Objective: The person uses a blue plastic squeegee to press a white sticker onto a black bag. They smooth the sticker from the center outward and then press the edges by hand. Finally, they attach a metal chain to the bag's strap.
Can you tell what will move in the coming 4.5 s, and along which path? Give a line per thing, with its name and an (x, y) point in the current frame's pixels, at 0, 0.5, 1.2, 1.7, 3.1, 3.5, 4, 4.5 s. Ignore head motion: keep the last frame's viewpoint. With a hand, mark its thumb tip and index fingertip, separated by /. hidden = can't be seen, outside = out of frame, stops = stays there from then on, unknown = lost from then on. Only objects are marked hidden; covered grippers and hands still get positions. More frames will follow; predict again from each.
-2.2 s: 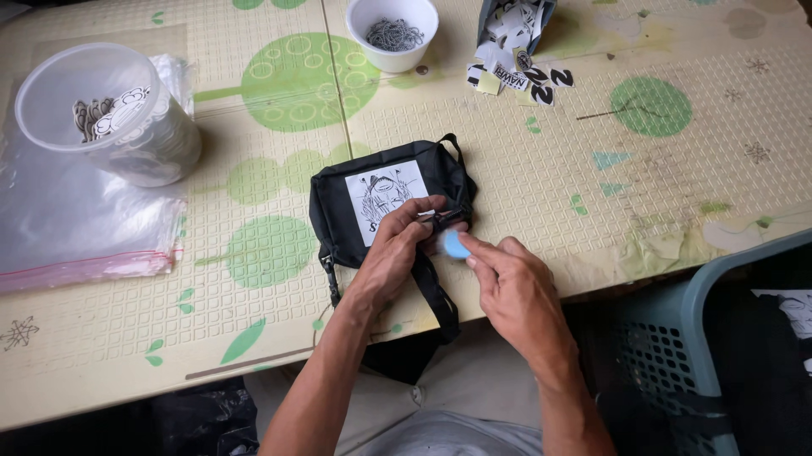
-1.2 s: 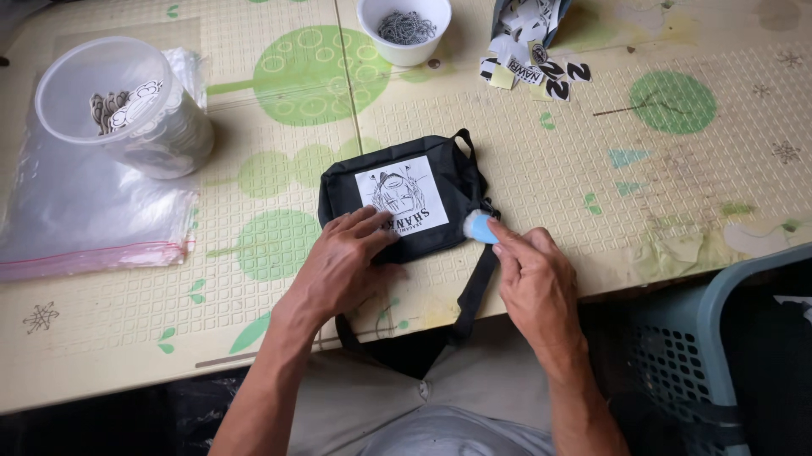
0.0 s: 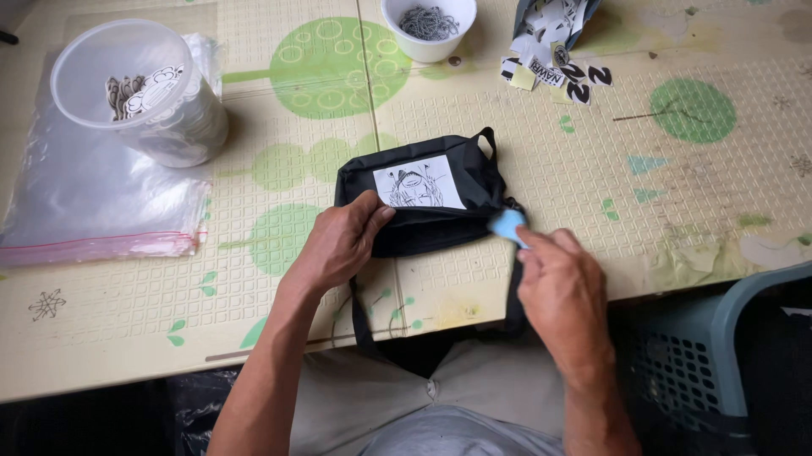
blue plastic brush-like squeegee: (514, 231) (435, 246) (508, 273) (506, 232) (481, 228) (508, 221) (391, 260) (592, 179)
left hand: (387, 209)/(378, 226) (388, 206)/(377, 224) (386, 187)/(358, 211) (381, 182)/(376, 208) (391, 195)/(380, 220) (393, 202)/(381, 226) (394, 203)/(384, 227) (416, 254)/(395, 238)
right hand: (526, 254)/(519, 231) (447, 263)/(437, 246) (519, 286)/(511, 268) (507, 245)/(512, 229) (491, 249)/(483, 232) (518, 244)/(513, 224) (400, 279)/(390, 268) (590, 197)/(600, 182)

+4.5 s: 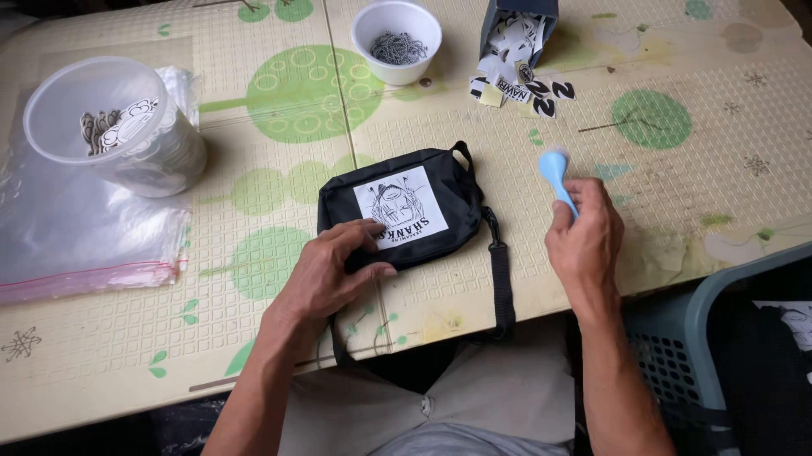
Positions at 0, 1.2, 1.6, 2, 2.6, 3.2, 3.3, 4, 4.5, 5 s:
left hand: (395, 270)/(374, 255) (375, 238)/(368, 253) (373, 238)/(365, 252) (365, 227)/(350, 250) (366, 208)/(347, 231) (362, 207)/(342, 232) (365, 209)/(343, 233) (371, 232)/(352, 252) (418, 267)/(399, 244) (402, 246)/(392, 245)
right hand: (559, 204)/(567, 190) (461, 214)/(482, 187) (457, 217)/(473, 188) (392, 262)/(410, 251) (332, 254)/(335, 252) (335, 257)/(331, 248) (333, 259)/(331, 248) (383, 273)/(382, 271) (455, 237)/(455, 200) (444, 223)/(435, 206)

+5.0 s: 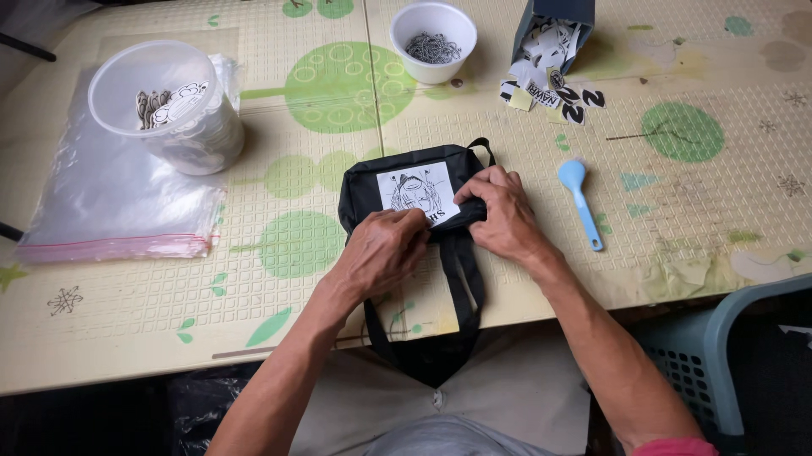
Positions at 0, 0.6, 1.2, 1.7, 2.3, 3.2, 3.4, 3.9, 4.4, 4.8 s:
left hand: (425, 238)/(416, 236) (430, 234)/(424, 230) (424, 237)/(418, 222) (429, 233)/(420, 219) (437, 226)/(420, 193) (428, 223)/(429, 208) (427, 217)/(426, 204) (424, 218)/(425, 203) (443, 221)/(430, 205) (431, 218)/(427, 204)
right hand: (467, 220)/(460, 203) (463, 223)/(459, 204) (454, 220)/(456, 203) (474, 216)/(474, 188) (453, 219)/(468, 181) (459, 205)/(481, 150) (467, 194)/(485, 152) (454, 217)/(479, 153) (473, 193)/(490, 151) (459, 214)/(462, 165)

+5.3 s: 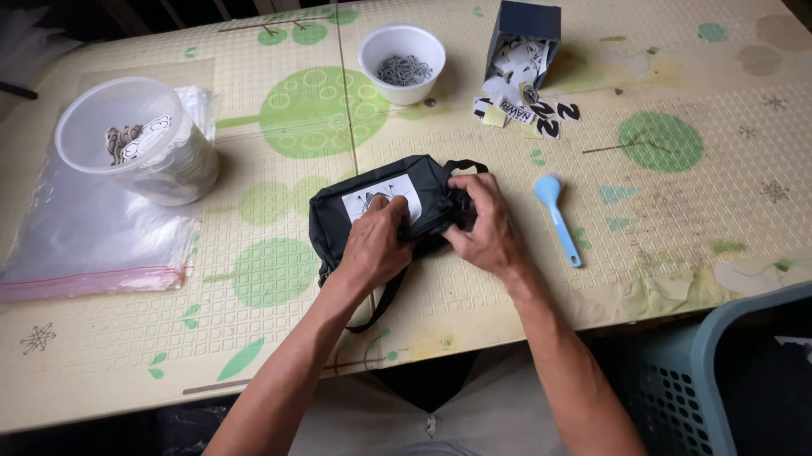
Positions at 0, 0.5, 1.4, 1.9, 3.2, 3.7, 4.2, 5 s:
left hand: (412, 242)/(403, 227) (417, 248)/(415, 233) (421, 246)/(426, 233) (412, 245)/(413, 221) (420, 212)/(418, 235) (413, 229)/(427, 222) (415, 236)/(424, 228) (384, 274)/(386, 265)
right hand: (443, 219)/(450, 184) (441, 209)/(465, 193) (434, 212)/(452, 198) (424, 237)/(451, 182) (455, 230)/(459, 223) (389, 276)/(399, 275) (412, 274)/(418, 277) (419, 266)/(425, 270)

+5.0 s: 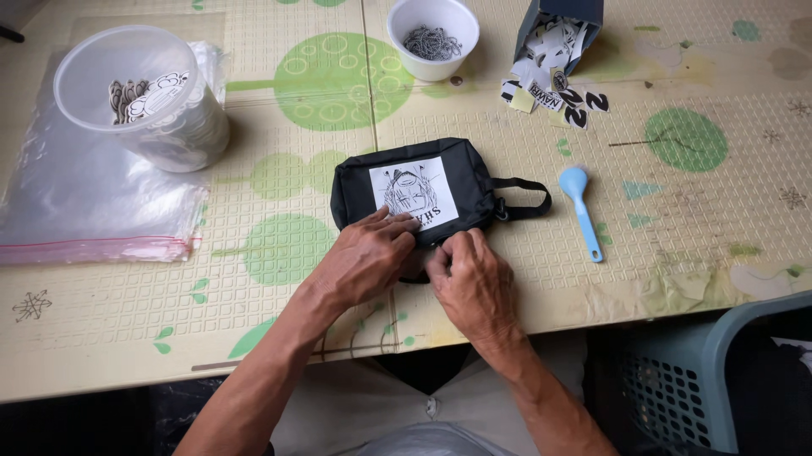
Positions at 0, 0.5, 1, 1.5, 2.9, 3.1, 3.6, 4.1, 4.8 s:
left hand: (404, 257)/(407, 248) (435, 251)/(434, 230) (445, 234)/(442, 232) (451, 242)/(453, 239) (444, 226)/(450, 205) (443, 225)/(450, 201) (447, 230)/(450, 218) (455, 219)/(445, 215) (441, 227)/(460, 185)
right hand: (442, 251)/(449, 256) (490, 221)/(503, 197) (475, 216)/(486, 193) (483, 223)/(490, 172) (471, 205)/(494, 170) (480, 212)/(491, 173) (460, 251)/(471, 227) (451, 249)/(465, 218) (440, 240)/(473, 225)

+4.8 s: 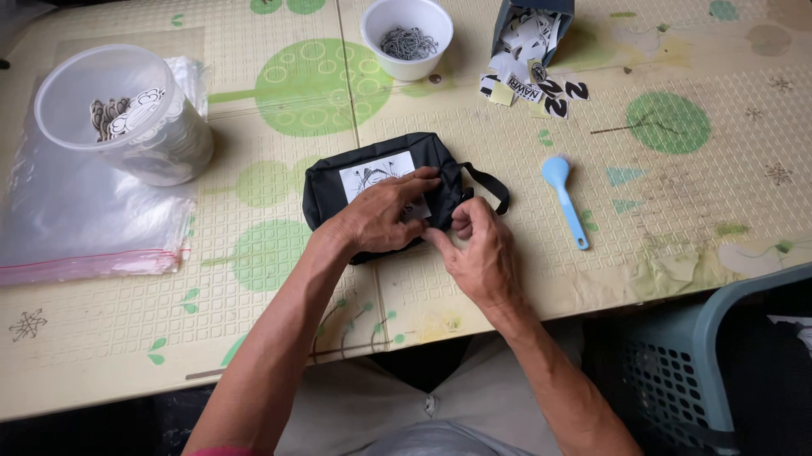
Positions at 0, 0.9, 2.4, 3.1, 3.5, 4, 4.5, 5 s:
small metal chain: hidden hidden hidden hidden hidden hidden (411, 6) (400, 97)
left hand: (424, 224)/(441, 182) (430, 222)/(430, 219) (413, 248)/(419, 240) (455, 257)/(432, 197) (442, 128)/(429, 167) (419, 113)/(421, 157) (374, 74)/(369, 73) (396, 112)/(384, 106)
right hand: (425, 237)/(456, 221) (445, 240)/(454, 226) (468, 219)/(462, 211) (444, 184)/(436, 185) (454, 57)/(451, 55) (429, 41)/(433, 42) outside (403, 70)/(407, 72)

